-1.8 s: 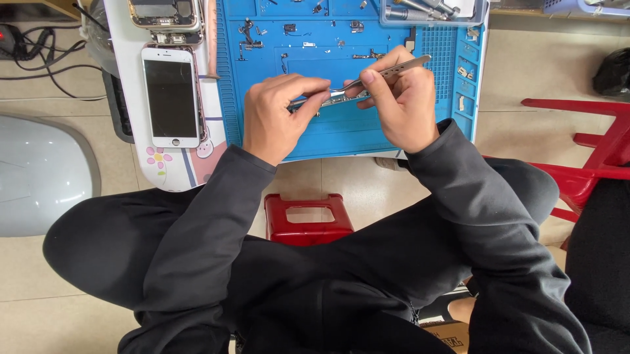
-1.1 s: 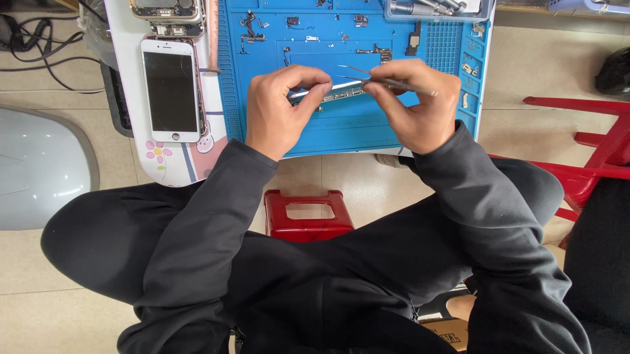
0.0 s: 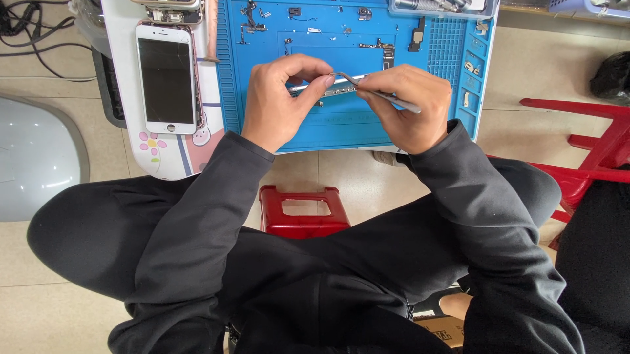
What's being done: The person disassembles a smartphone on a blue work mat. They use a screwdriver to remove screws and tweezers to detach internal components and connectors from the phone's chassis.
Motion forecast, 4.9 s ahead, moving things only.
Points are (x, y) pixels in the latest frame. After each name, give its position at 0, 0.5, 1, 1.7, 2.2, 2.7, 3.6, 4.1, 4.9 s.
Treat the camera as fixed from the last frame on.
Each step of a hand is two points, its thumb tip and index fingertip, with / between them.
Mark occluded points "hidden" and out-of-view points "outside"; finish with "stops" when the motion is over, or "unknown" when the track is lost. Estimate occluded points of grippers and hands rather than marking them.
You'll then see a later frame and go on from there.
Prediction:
metal tweezers: (380, 93) (401, 69) (360, 100) (350, 88) stops
left hand: (332, 76)/(334, 74) (322, 99)/(323, 62) (303, 89)/(316, 65) (303, 94)/(313, 69) (304, 91)/(312, 66) (305, 92)/(310, 65) (298, 92)/(313, 59) (303, 92)/(311, 62) (303, 91)/(310, 69)
right hand: (359, 89)/(360, 85) (382, 69)/(383, 64) (345, 104)/(341, 106) (336, 91)/(332, 102) (335, 92)/(333, 95) stops

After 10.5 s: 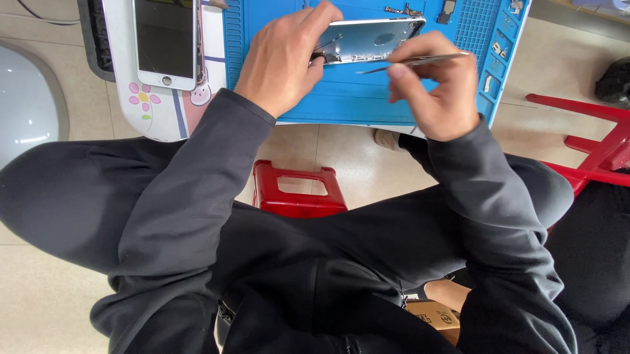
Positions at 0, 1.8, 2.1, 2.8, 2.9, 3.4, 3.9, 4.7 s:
metal tweezers: (413, 62) (452, 71) stops
silver precision screwdriver: hidden outside outside (365, 38) (366, 32) (359, 34) stops
right hand: (394, 64)/(391, 61) outside unknown

